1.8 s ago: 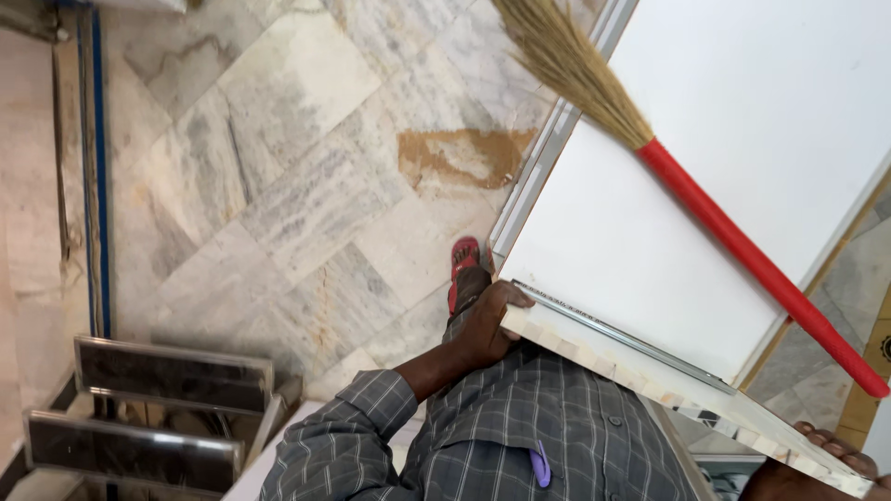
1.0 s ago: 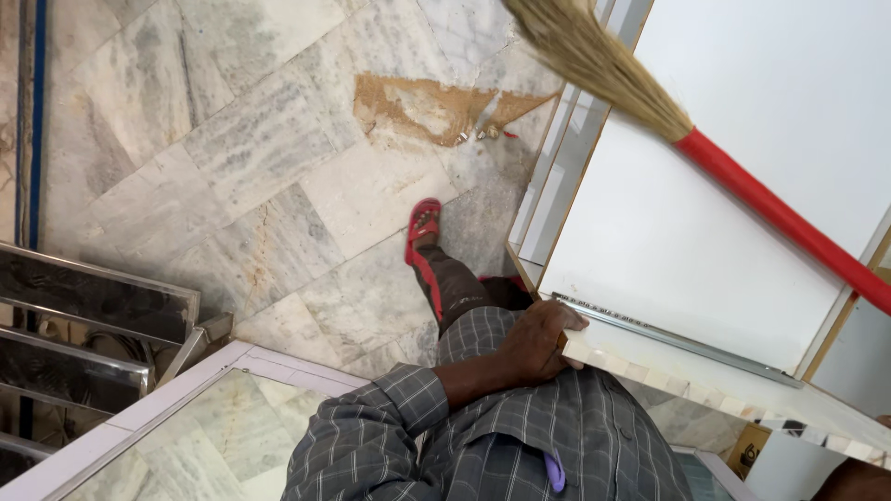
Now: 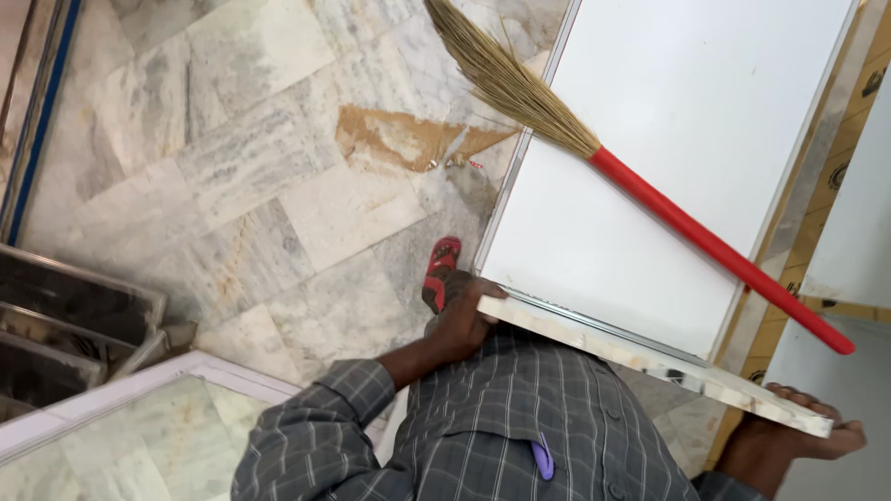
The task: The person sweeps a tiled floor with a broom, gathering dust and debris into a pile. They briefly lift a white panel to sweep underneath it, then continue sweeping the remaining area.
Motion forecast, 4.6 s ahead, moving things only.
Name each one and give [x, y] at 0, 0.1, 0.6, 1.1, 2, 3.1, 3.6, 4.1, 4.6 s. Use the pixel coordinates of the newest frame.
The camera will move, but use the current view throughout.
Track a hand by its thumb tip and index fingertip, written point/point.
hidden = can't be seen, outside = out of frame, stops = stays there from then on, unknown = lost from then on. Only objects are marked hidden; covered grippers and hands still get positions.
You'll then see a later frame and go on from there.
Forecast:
white shelf cabinet: [661, 195] [688, 195] [723, 221] [712, 224] [616, 306] stops
grass broom with bright red handle: [633, 184] [633, 184] [633, 184] [633, 184] [633, 184] [487, 68] [386, 216] [386, 282] [427, 253]
left hand: [497, 317]/[499, 300] [517, 324]/[520, 310] [623, 402]/[615, 361] [604, 400]/[606, 372] [485, 197]/[486, 186] [423, 77]/[448, 81] [355, 156]/[359, 165] [377, 239]/[370, 246] [376, 217]/[392, 218]
right hand: [860, 433]/[816, 421] outside/[852, 428] outside unknown

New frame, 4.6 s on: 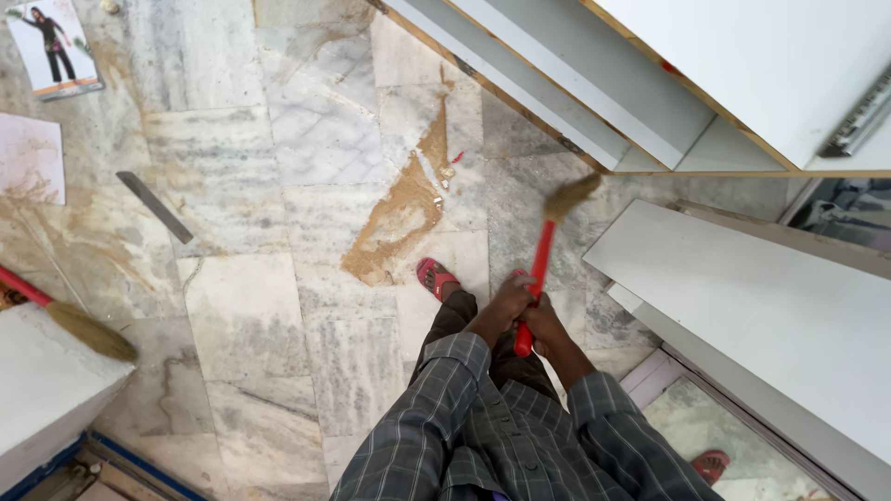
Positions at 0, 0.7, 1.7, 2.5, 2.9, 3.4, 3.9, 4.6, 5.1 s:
grass broom with bright red handle: [543, 250] [503, 183] [435, 183] [385, 260] [378, 295] [377, 326] [238, 331] [261, 355] [355, 380]
left hand: [535, 300]/[536, 283] [548, 295]/[532, 269] [496, 261]/[491, 256] [430, 327]/[438, 334] [451, 390]/[450, 387] [397, 394]/[403, 393] [318, 422]/[321, 417] [308, 421]/[309, 419] [341, 472]/[342, 458]
right hand: [513, 312]/[525, 291] [543, 321]/[554, 278] [498, 271]/[498, 234] [423, 342]/[429, 311] [433, 426]/[443, 392] [375, 417]/[394, 388] [299, 455]/[310, 423] [285, 445]/[298, 426] [314, 485]/[328, 471]

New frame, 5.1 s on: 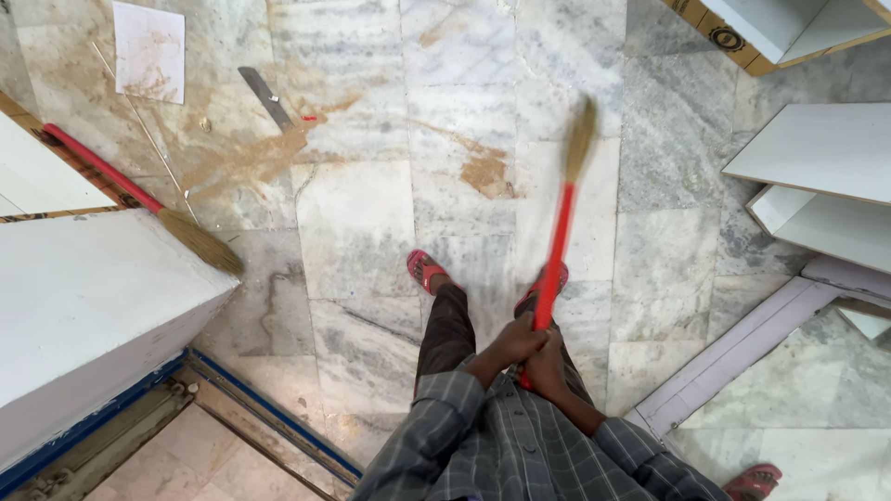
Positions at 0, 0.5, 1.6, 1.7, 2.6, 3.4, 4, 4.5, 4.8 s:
grass broom with bright red handle: [562, 230] [391, 216] [258, 120] [293, 96] outside outside outside outside outside
left hand: [544, 332]/[534, 324] [417, 295]/[409, 288] [334, 208]/[316, 188] [347, 202]/[331, 176] [355, 120]/[323, 103] [331, 57]/[309, 54] outside outside outside
right hand: [521, 340]/[528, 332] [406, 315]/[415, 295] [333, 222]/[336, 210] [345, 223]/[350, 198] [349, 127]/[345, 101] [325, 59]/[326, 43] [367, 4]/[382, 4] outside outside

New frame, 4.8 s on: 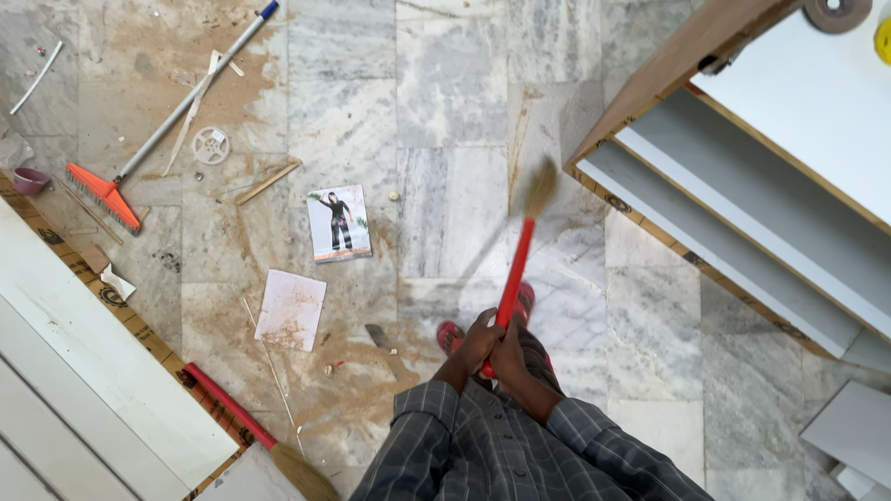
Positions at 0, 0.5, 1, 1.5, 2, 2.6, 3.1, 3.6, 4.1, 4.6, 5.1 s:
grass broom with bright red handle: [521, 255] [389, 195] [368, 315] [491, 459] [327, 288] [352, 339] [358, 295] [247, 278] [404, 417] [212, 294] [360, 475]
pale pink rectangular sheet: [290, 309] [290, 309] [290, 309] [290, 309] [265, 322] [218, 292] stops
left hand: [501, 325]/[496, 308] [442, 244]/[435, 241] [459, 289]/[463, 292] [489, 391]/[496, 373] [374, 234]/[379, 233] [408, 225]/[419, 225] [373, 208]/[387, 203] [331, 213]/[336, 226] [382, 342]/[394, 334] [310, 286]/[308, 291] [363, 379]/[373, 382]
right hand: [487, 332]/[492, 317] [440, 260]/[434, 254] [465, 307]/[462, 312] [502, 391]/[499, 382] [386, 237]/[388, 235] [407, 234]/[387, 243] [416, 208]/[409, 197] [374, 225]/[347, 217] [423, 325]/[420, 320] [331, 314]/[298, 298] [386, 369]/[386, 362]

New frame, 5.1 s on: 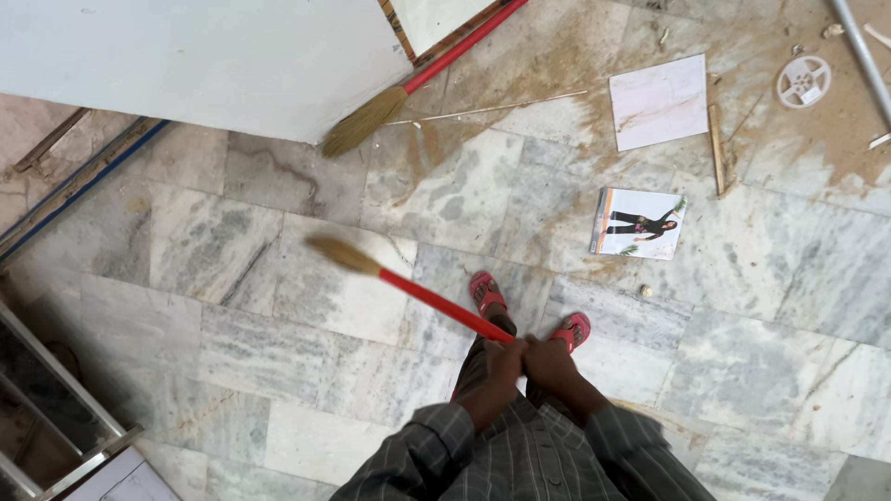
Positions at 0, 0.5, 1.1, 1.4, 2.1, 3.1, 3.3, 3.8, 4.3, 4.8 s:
grass broom with bright red handle: [411, 288] [614, 148] [673, 36] outside [570, 70] [625, 112] [534, 186] [421, 184] [729, 87] [522, 223]
grass broom with crimson handle: [415, 81] [415, 81] [415, 81] [415, 81] [436, 85] [386, 215] [351, 211] [360, 219] [477, 135] [413, 189]
thin white stick: [490, 109] [504, 71] [503, 87] stops
left hand: [525, 338]/[512, 334] [622, 276]/[603, 255] [545, 155]/[535, 149] [496, 80]/[487, 62] [464, 55]/[462, 41] [402, 200]/[380, 195] [379, 216]/[364, 213] [379, 224]/[366, 222] [494, 164]/[482, 154] [442, 252]/[423, 237]
right hand: [528, 361]/[532, 355] [592, 290]/[601, 292] [584, 193]/[586, 202] [555, 94]/[557, 101] [509, 129]/[513, 137] [666, 254]/[687, 249] [634, 290]/[643, 271] [486, 232]/[476, 216] [703, 232]/[727, 214] [609, 291]/[595, 270]

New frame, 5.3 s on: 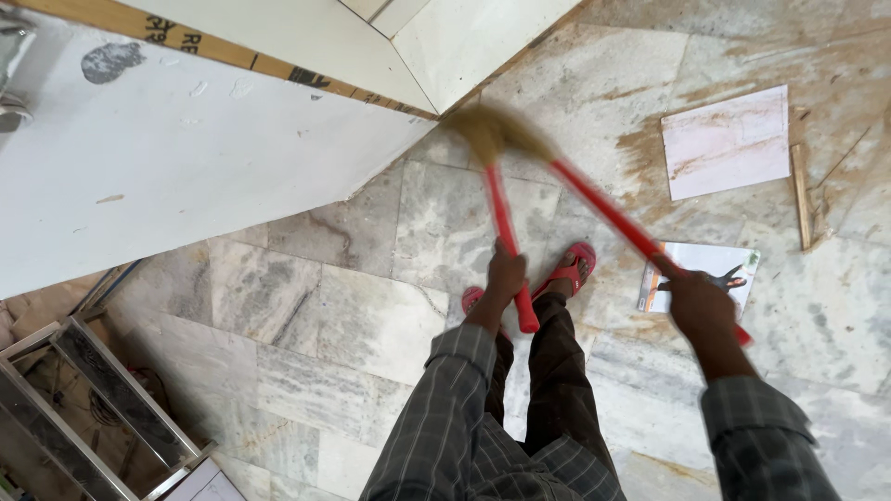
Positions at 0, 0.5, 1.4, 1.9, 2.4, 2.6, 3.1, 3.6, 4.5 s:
grass broom with bright red handle: [592, 198] [670, 158] [645, 89] [742, 20] [715, 58] [647, 55] outside outside outside
grass broom with crimson handle: [498, 209] [511, 131] outside outside outside [535, 61] outside outside outside
left hand: [521, 250]/[501, 239] [556, 223]/[524, 204] [579, 161]/[554, 137] [643, 62]/[619, 54] [622, 97]/[597, 87] [575, 116]/[552, 116] outside outside outside
right hand: [674, 284]/[659, 252] [776, 319]/[773, 287] [756, 246]/[756, 200] [844, 143]/[844, 104] [874, 182]/[855, 135] [798, 120]/[759, 79] outside outside outside

